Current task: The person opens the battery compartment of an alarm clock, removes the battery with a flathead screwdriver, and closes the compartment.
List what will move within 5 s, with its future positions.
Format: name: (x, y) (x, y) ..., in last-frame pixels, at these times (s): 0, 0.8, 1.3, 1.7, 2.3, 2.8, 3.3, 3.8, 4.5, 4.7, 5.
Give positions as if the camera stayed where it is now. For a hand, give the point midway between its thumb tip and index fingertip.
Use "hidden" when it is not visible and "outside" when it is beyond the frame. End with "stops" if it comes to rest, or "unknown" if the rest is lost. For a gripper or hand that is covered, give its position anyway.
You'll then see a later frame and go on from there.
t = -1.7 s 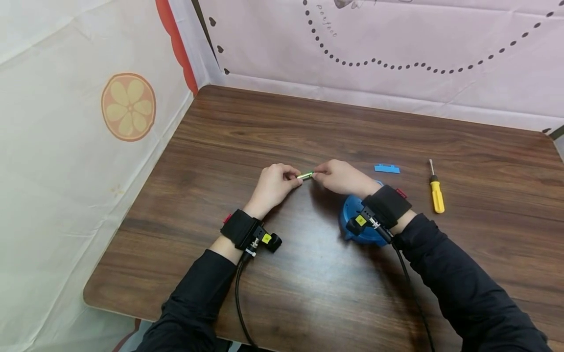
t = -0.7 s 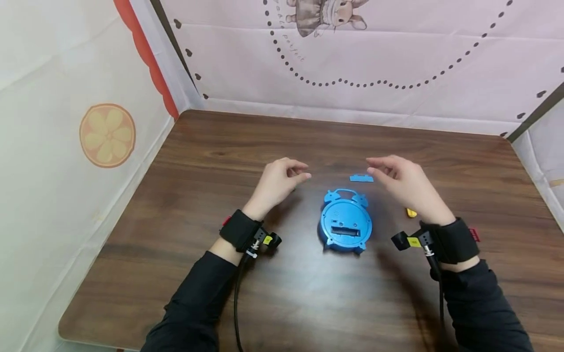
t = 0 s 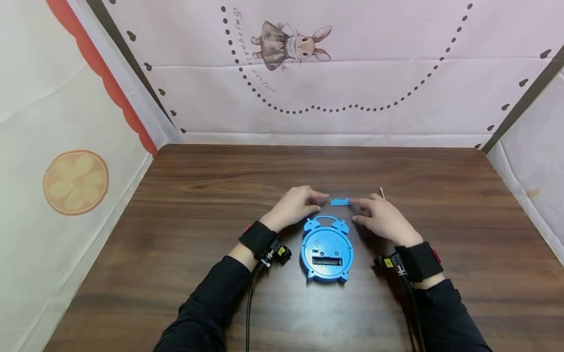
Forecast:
blue battery compartment cover: (340, 202) (337, 210) (337, 209) (336, 208) (337, 198) (330, 231) (332, 252) (331, 257) stops
left hand: (312, 203) (315, 210) (315, 209) (316, 200) (320, 199) (308, 232) (310, 250) (310, 257) stops
right hand: (339, 210) (335, 212) (333, 210) (333, 207) (333, 201) (330, 234) (332, 253) (331, 259) stops

